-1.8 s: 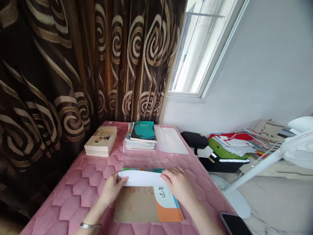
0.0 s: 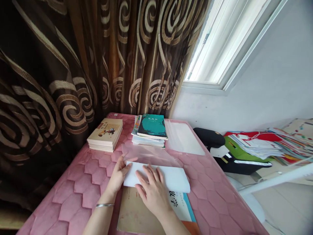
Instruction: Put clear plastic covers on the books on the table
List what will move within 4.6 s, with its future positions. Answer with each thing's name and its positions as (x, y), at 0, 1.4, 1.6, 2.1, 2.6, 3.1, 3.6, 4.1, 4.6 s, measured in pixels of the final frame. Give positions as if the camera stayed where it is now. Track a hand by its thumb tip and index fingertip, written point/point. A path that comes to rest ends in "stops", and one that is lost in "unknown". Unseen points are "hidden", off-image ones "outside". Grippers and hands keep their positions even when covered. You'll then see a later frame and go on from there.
left hand: (132, 163)/(128, 150) (133, 163)/(128, 151) (134, 164)/(130, 152) (136, 164)/(134, 154) (133, 162)/(131, 154) (136, 162)/(133, 160) stops
right hand: (138, 183)/(136, 173) (138, 183)/(138, 172) (139, 183)/(138, 171) (141, 181)/(139, 170) (177, 164)/(180, 157) (182, 166)/(184, 157) (184, 166)/(183, 162) (186, 167)/(189, 175) (186, 168)/(189, 170)

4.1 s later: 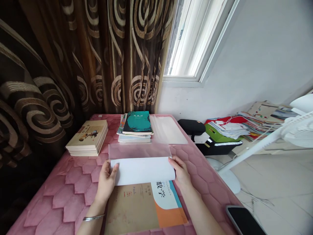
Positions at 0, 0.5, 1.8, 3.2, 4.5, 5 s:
left hand: (118, 164)/(116, 163) (118, 164)/(116, 162) (117, 164)/(116, 163) (116, 163)/(116, 162) (115, 162)/(114, 169) (115, 163)/(114, 169)
right hand: (168, 159)/(172, 166) (169, 160)/(171, 161) (167, 159)/(167, 158) (167, 159)/(167, 164) stops

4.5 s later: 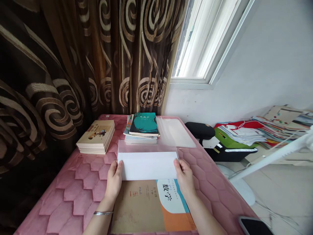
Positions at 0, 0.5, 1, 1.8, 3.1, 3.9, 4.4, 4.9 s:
right hand: (175, 160)/(176, 170) (174, 160)/(175, 168) (174, 160)/(177, 170) (174, 161)/(174, 166) (174, 162)/(172, 165) (174, 162)/(174, 167) stops

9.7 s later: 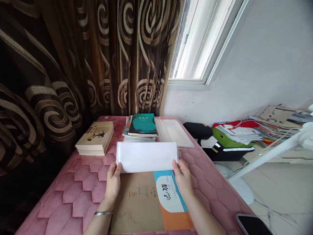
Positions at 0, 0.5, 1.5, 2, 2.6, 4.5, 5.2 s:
math textbook: (149, 185) (149, 186) (149, 185) (149, 185) (149, 184) (148, 197) (148, 192)
clear plastic book cover: (147, 155) (147, 155) (146, 154) (147, 155) (146, 155) (147, 171) (147, 168)
left hand: (121, 163)/(121, 167) (122, 163)/(122, 167) (122, 163)/(121, 168) (121, 162)/(122, 166) (121, 161)/(121, 167) (156, 221)/(158, 197) (146, 180)/(142, 167)
right hand: (173, 161)/(176, 170) (172, 161)/(173, 168) (173, 161)/(172, 166) (173, 161)/(175, 168) (173, 162)/(173, 167) (168, 164)/(172, 173) (169, 163)/(171, 156)

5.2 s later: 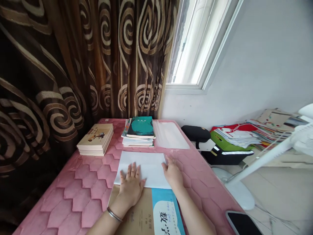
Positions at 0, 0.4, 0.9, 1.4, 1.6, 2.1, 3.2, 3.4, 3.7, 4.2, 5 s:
left hand: (142, 179)/(139, 166) (140, 179)/(137, 166) (126, 171)/(125, 160) (143, 164)/(141, 154) (142, 166)/(142, 155) (135, 161)/(133, 152) (133, 181)/(133, 168) (120, 180)/(125, 169) (121, 185)/(126, 175) (125, 187)/(127, 175) (125, 188)/(126, 175)
right hand: (165, 164)/(167, 157) (142, 177)/(144, 166) (146, 176)/(150, 165) (144, 174)/(149, 164) (136, 163)/(140, 156) (150, 161)/(157, 153) (157, 176)/(160, 166) (161, 177)/(164, 166) (138, 172)/(139, 165) (119, 157)/(126, 158) (120, 153)/(125, 155)

